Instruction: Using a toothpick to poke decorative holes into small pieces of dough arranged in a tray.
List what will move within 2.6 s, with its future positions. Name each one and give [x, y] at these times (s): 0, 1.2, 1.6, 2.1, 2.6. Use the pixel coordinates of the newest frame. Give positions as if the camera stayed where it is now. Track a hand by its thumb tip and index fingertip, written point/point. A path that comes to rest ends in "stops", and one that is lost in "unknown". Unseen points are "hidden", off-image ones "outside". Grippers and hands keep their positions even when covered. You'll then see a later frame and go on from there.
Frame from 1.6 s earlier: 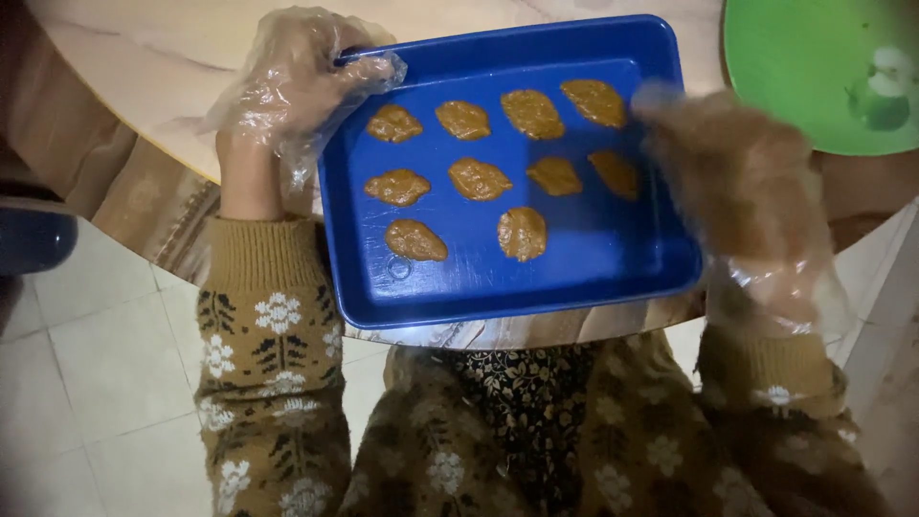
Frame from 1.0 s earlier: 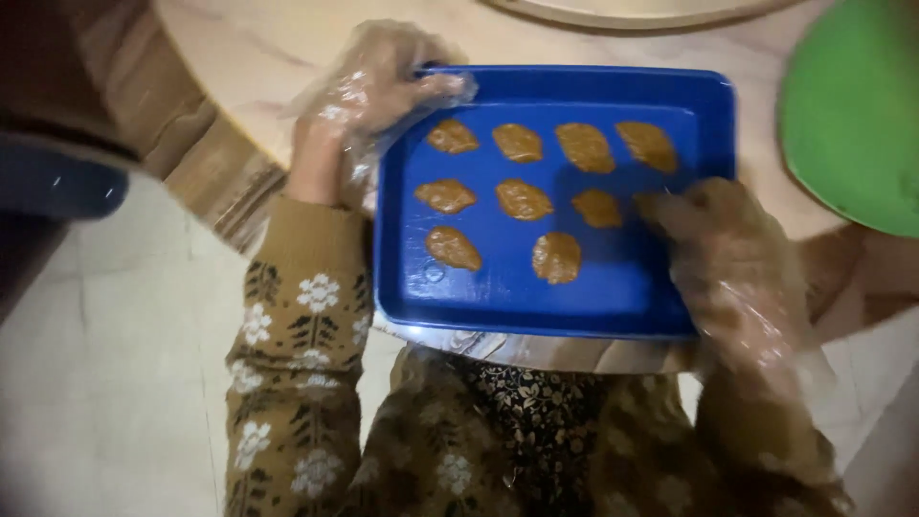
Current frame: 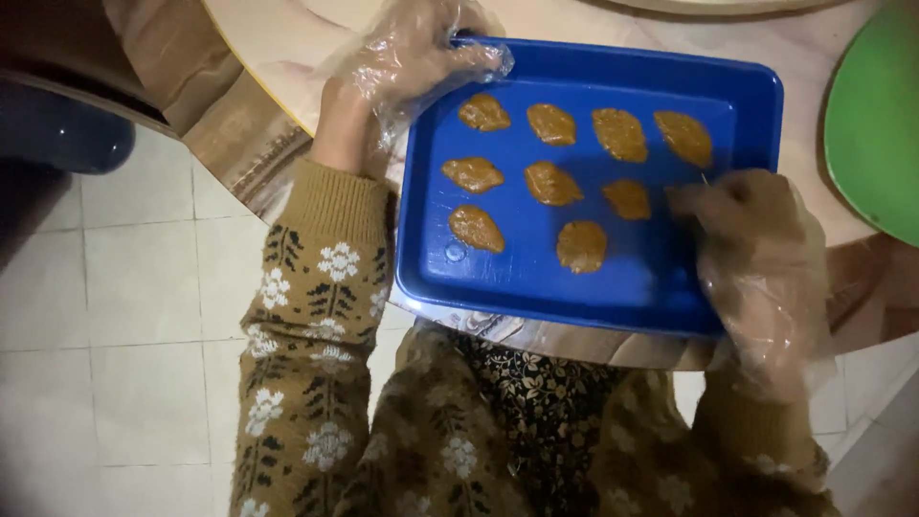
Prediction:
blue rectangular tray: [590, 185] [576, 185] stops
right hand: [721, 227]/[682, 216] [684, 219]/[669, 187] [692, 229]/[671, 172] [737, 214]/[717, 195] [766, 200]/[781, 207]

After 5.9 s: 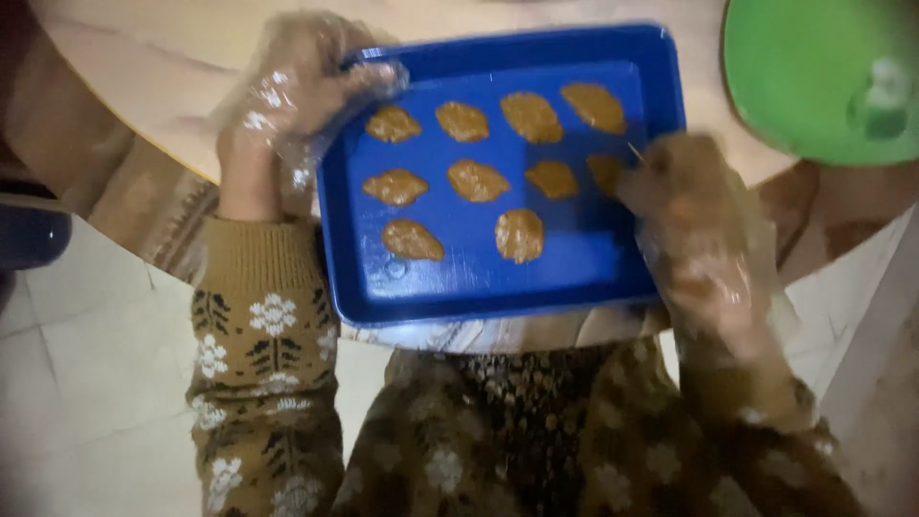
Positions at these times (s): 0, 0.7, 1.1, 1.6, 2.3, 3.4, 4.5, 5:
wooden toothpick: [636, 152] [635, 140] [626, 137] [617, 114] hidden hidden hidden [564, 101]
left hand: [401, 72]/[395, 63] [402, 75]/[393, 60] [401, 75]/[397, 60] [398, 72]/[390, 56] [402, 68]/[400, 59] [400, 69]/[383, 14] [393, 74]/[365, 28] [395, 69]/[368, 54]
right hand: [694, 142]/[679, 155] [610, 164]/[621, 193] [626, 169]/[613, 181] [630, 169]/[616, 158] [620, 143]/[617, 162] [653, 206]/[654, 194] [605, 146]/[611, 158] [568, 108]/[578, 113]

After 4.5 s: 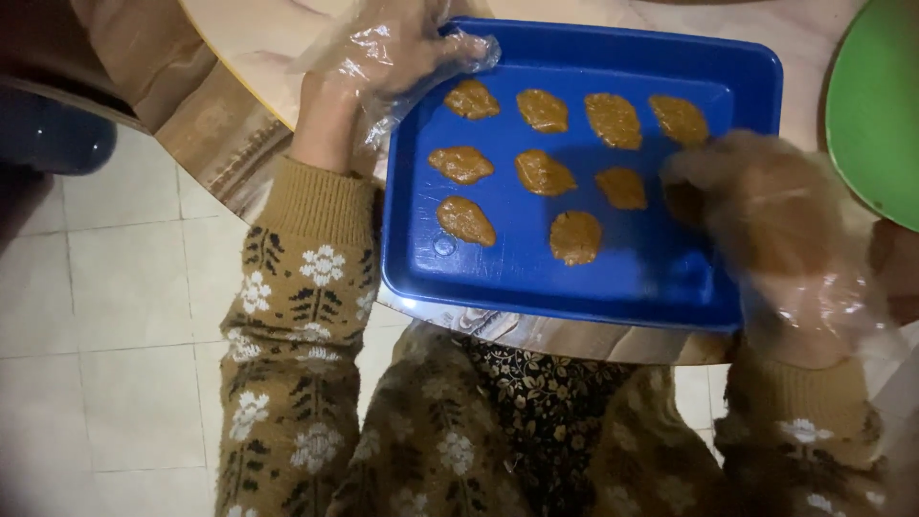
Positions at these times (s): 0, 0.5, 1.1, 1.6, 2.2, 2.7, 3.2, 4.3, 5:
wooden toothpick: hidden [654, 102] [622, 172] [627, 172] [626, 185] [640, 185] [636, 195] [639, 163] [654, 161]
left hand: [487, 44]/outside [489, 39]/[462, 20] [481, 46]/outside [484, 44]/outside [481, 45]/outside stops
right hand: [680, 157]/[683, 171] [658, 110]/[665, 117] [638, 156]/[640, 163] [645, 175]/[645, 170] [638, 181]/[650, 190] [657, 185]/[660, 190] [658, 188]/[661, 201] [687, 156]/[666, 151] [759, 161]/[689, 143]

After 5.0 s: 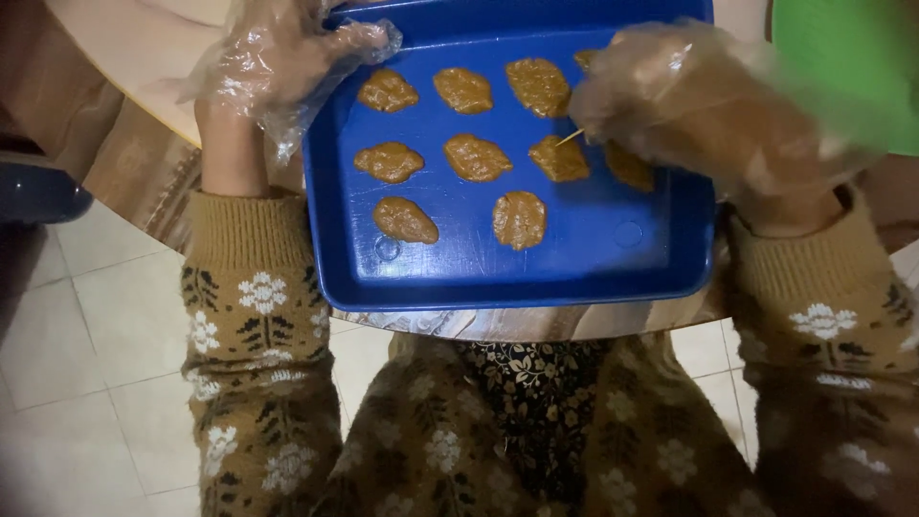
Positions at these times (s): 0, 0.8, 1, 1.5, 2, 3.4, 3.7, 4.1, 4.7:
wooden toothpick: [570, 136] [579, 145] [581, 140] [591, 153] [598, 152] [584, 167] [578, 165] [571, 156] [560, 151]
right hand: [674, 123]/[606, 109] [653, 154]/[601, 112] [756, 136]/[633, 104] [619, 150]/[638, 170] [618, 151]/[632, 171] [600, 156]/[641, 185] [602, 139]/[630, 179] [615, 146]/[631, 178] [615, 139]/[592, 142]

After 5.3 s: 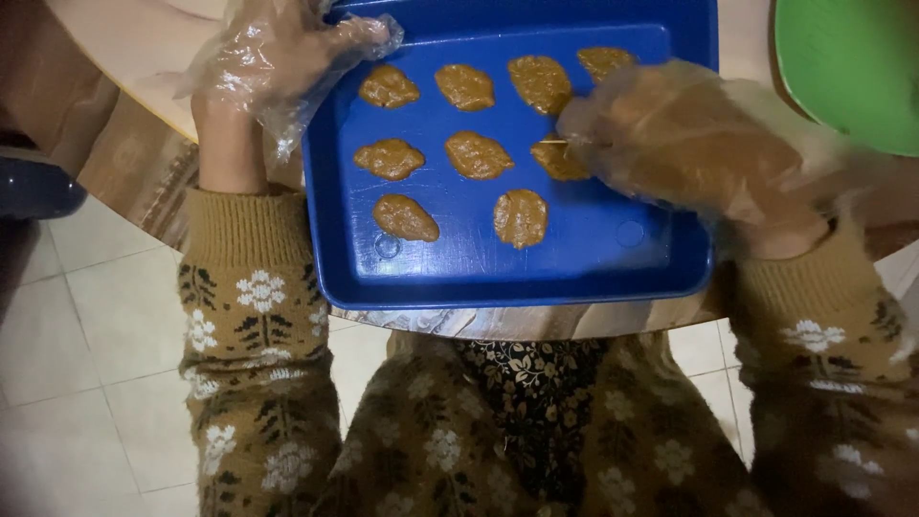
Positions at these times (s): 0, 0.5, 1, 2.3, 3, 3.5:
wooden toothpick: [554, 141] [565, 131] [569, 132] [586, 29] hidden hidden
left hand: [384, 26]/outside [382, 26]/outside [382, 23]/outside outside outside outside
right hand: [582, 137]/[605, 171] [596, 135]/[601, 150] [653, 144]/[618, 157] [598, 47]/[575, 24] [494, 71]/[439, 44] [527, 61]/[496, 74]

